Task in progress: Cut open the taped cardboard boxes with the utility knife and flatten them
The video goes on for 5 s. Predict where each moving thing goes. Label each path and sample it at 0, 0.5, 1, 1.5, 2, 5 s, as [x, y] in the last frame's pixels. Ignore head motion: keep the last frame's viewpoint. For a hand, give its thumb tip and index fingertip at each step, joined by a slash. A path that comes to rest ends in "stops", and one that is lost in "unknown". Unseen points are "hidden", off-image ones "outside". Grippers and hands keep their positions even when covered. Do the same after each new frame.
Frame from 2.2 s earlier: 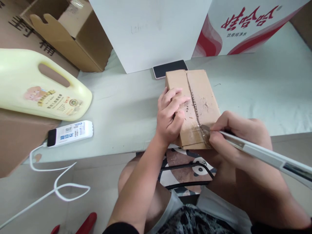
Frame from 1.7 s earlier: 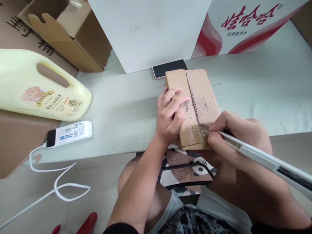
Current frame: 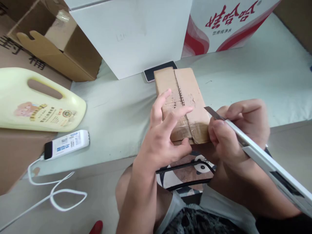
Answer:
white utility knife: [258, 156] [257, 158] [239, 168] [227, 170] [234, 166] hidden
left hand: [191, 138]/[189, 110] [192, 137]/[190, 116] [202, 136]/[190, 107] [195, 146]/[191, 107] stops
right hand: [214, 120]/[224, 118] [204, 127]/[214, 132] [201, 131]/[211, 137] [204, 133]/[211, 140] [207, 136]/[210, 137] unknown

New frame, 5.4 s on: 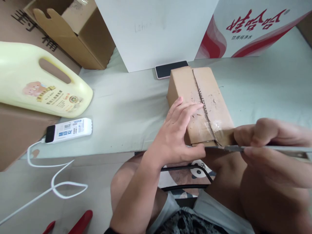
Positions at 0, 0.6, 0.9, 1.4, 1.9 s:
small brown cardboard box: [200, 105] [199, 105] [202, 99] [205, 98] [185, 115]
white utility knife: [273, 151] [281, 146] [280, 149] [276, 153] outside
left hand: [204, 148]/[205, 108] [207, 143]/[202, 103] [201, 129]/[201, 106] [186, 114]/[186, 110] [131, 90]/[140, 94]
right hand: [240, 145]/[267, 157] [252, 138]/[273, 142] [250, 138]/[260, 142] [240, 141]/[252, 146] [271, 120]/[295, 124]

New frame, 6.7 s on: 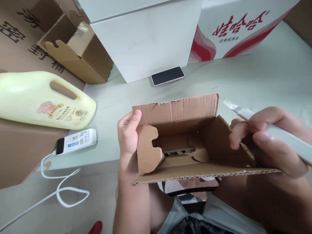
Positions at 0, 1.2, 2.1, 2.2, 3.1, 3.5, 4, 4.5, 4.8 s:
white utility knife: hidden hidden [272, 133] [272, 133] [268, 133] [266, 132] [265, 132] [259, 129] [260, 130]

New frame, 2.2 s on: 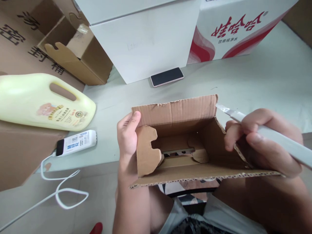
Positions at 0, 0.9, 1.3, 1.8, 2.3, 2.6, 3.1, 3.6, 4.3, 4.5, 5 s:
white utility knife: [271, 135] [266, 134] [264, 133] [263, 133] [258, 130] [259, 131] stops
right hand: [246, 135]/[250, 139] [241, 133]/[247, 139] [242, 133]/[247, 139] [239, 133]/[245, 139] [239, 133]/[245, 139] [241, 133]/[245, 139] [241, 134]/[245, 140] [239, 133]/[245, 139] stops

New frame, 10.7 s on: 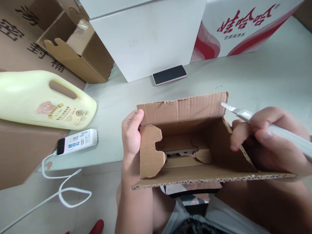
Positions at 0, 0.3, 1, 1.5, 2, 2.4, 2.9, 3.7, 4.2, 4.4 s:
white utility knife: [276, 130] [274, 129] [275, 129] [277, 129] [279, 129] [280, 130] [280, 130] [279, 130] [280, 130] [291, 127]
right hand: [255, 131]/[259, 139] [257, 131]/[261, 139] [259, 130]/[261, 136] [257, 129]/[261, 138] [256, 127]/[261, 137] [256, 127]/[260, 136] [257, 128]/[263, 137] [257, 127]/[261, 137] [257, 132]/[262, 138] [267, 126]/[275, 131]

